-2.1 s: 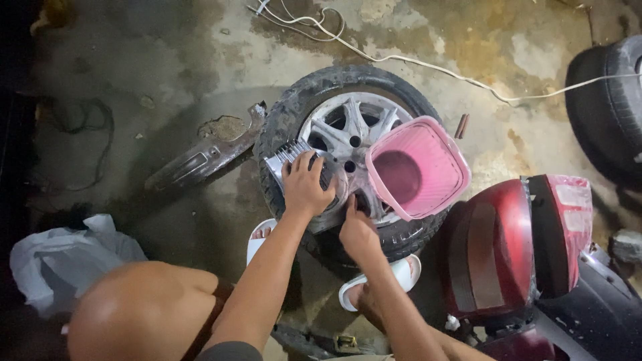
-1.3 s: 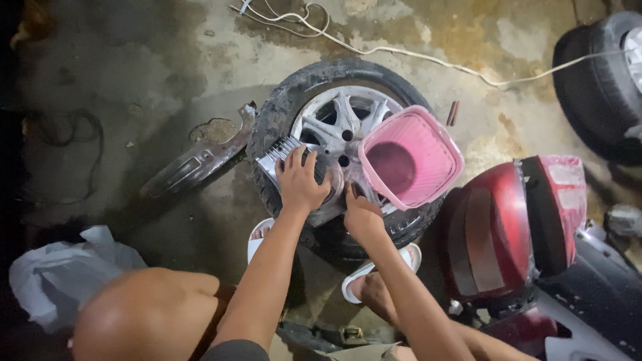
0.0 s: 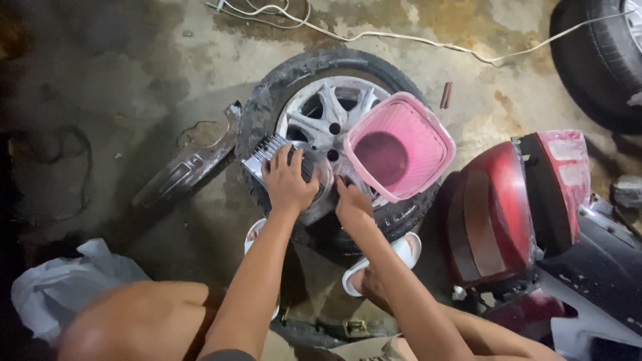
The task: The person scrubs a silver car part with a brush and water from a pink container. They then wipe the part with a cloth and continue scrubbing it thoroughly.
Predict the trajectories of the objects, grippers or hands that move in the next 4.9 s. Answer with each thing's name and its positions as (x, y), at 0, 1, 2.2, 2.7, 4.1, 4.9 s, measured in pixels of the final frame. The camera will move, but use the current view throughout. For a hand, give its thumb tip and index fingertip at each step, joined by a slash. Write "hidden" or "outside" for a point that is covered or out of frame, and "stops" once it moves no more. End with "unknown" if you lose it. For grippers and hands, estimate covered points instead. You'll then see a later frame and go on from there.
folded reddish-brown sandpaper: (344, 183) (343, 194) (345, 193) (348, 195) (357, 199) (366, 155)
right hand: (341, 198)/(339, 177) (334, 194)/(332, 174) (343, 208)/(346, 184) (344, 208)/(349, 186) (358, 212)/(355, 193) (369, 162)/(364, 154)

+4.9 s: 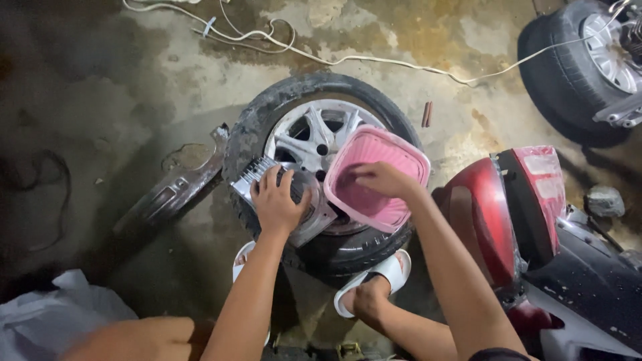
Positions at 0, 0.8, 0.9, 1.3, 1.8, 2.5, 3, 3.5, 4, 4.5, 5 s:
folded reddish-brown sandpaper: (355, 176) (335, 211) (333, 210) (326, 228) (325, 229) (326, 225) (332, 221) (331, 222) (333, 222) (335, 217) (332, 223)
right hand: (358, 183)/(352, 176) (337, 224)/(333, 204) (334, 229)/(332, 204) (324, 243)/(324, 224) (325, 238)/(324, 224) (329, 239)/(323, 218) (329, 239)/(331, 218) (327, 236)/(328, 218) (331, 240)/(331, 218) (333, 222)/(333, 211) (330, 227)/(331, 220)

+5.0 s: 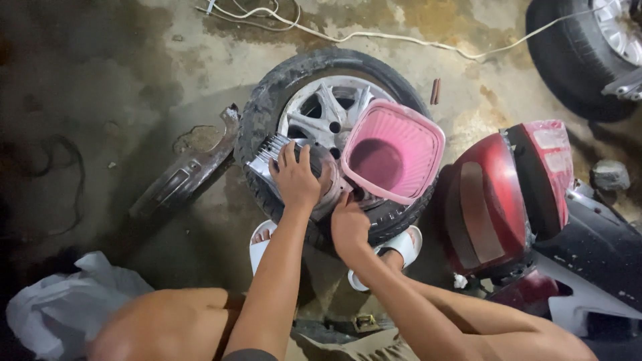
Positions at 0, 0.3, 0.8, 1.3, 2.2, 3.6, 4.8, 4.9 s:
folded reddish-brown sandpaper: (348, 199) (349, 199) (349, 199) (355, 191) (346, 204) (346, 196) (310, 238) (319, 245)
left hand: (325, 160)/(307, 148) (326, 161)/(308, 149) (326, 161)/(308, 149) (325, 162)/(307, 149) (325, 164)/(307, 150) (324, 164)/(306, 149) (329, 168)/(311, 150) (339, 171)/(313, 148)
right hand: (346, 202)/(347, 195) (349, 213)/(346, 193) (352, 214)/(343, 200) (371, 200)/(354, 190) (350, 216)/(339, 206) (345, 210)/(343, 191) (314, 254)/(307, 246) (316, 255)/(326, 264)

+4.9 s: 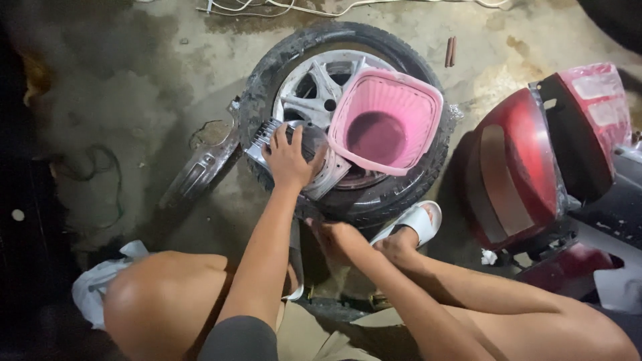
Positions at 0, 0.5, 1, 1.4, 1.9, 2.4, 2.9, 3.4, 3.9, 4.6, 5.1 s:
silver finned metal part: (294, 157) (300, 158) (304, 174) (299, 200) (299, 202) (295, 199) (295, 200) (293, 200) (288, 205) (292, 205) (297, 200)
folded reddish-brown sandpaper: (314, 222) (352, 207) (384, 206) (357, 212) (342, 215) (339, 174) (345, 203) (343, 212) (343, 166) (342, 173) (347, 234)
left hand: (325, 147)/(299, 127) (320, 199)/(318, 137) (309, 203)/(300, 167) (329, 224)/(308, 184) (321, 231)/(316, 166) (319, 230)/(315, 164) (320, 229)/(316, 164) (319, 229)/(315, 164) (322, 237)/(313, 167) (323, 232)/(316, 164) (320, 225)/(318, 163)
right hand: (310, 231)/(322, 239) (354, 214)/(345, 200) (383, 214)/(378, 195) (356, 220)/(355, 199) (348, 234)/(342, 206) (345, 193)/(341, 166) (355, 220)/(344, 198) (342, 236)/(342, 206) (342, 176)/(340, 156) (341, 185)/(339, 163) (350, 249)/(343, 225)

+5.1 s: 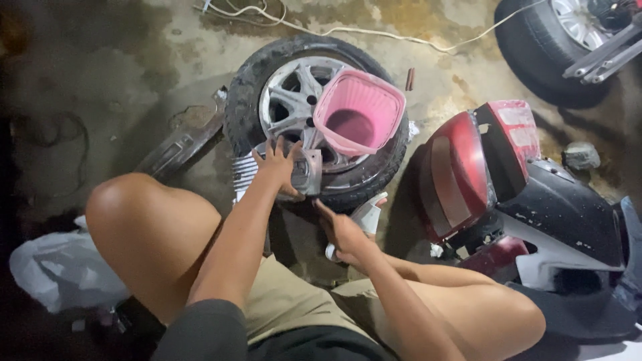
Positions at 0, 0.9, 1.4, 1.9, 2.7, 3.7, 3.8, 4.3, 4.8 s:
silver finned metal part: (278, 172) (280, 172) (278, 173) (278, 173) (278, 172) (278, 170) (278, 167) (275, 151) (274, 142)
folded reddish-brown sandpaper: (320, 209) (348, 195) (343, 200) (340, 202) (336, 203) (340, 205) (340, 205) (340, 204) (348, 200)
left hand: (296, 197)/(300, 141) (296, 196)/(296, 145) (297, 194)/(292, 161) (300, 194)/(298, 161) (294, 209)/(303, 155) (296, 204)/(302, 152) (302, 201)/(305, 151) (305, 162)/(310, 144) (291, 144)/(301, 131)
right hand: (322, 222)/(317, 201) (354, 202)/(351, 193) (346, 207)/(343, 198) (344, 211)/(340, 201) (341, 212)/(339, 201) (341, 213)/(338, 202) (341, 213)/(337, 203) (342, 212)/(339, 202) (347, 208)/(345, 197)

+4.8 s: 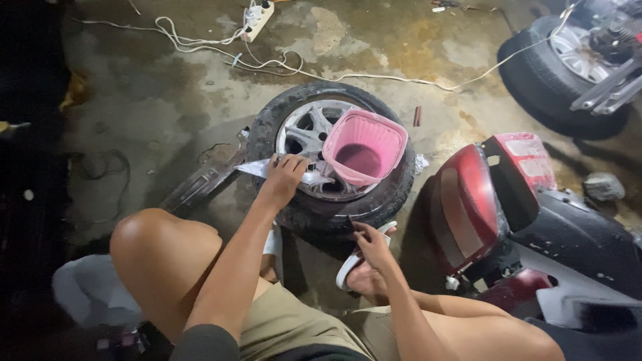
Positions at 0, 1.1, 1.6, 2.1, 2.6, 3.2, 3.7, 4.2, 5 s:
silver finned metal part: (285, 171) (332, 216) (324, 218) stops
folded reddish-brown sandpaper: (354, 226) (373, 231) (355, 242) (348, 238) (351, 234) (352, 234) (347, 227) (353, 230) (349, 236)
left hand: (300, 173)/(309, 162) (329, 219)/(343, 202) (324, 218)/(338, 208) (333, 221)/(345, 211) (335, 220)/(345, 211) (335, 224)/(345, 214) (337, 237)/(347, 212) (344, 252)/(352, 215) (342, 254)/(347, 218)
right hand: (354, 233)/(351, 223) (365, 231)/(364, 214) (352, 245)/(347, 230) (342, 241)/(341, 227) (348, 238)/(346, 224) (348, 237)/(343, 224) (346, 228)/(345, 222) (349, 227)/(348, 226) (341, 233)/(343, 227)

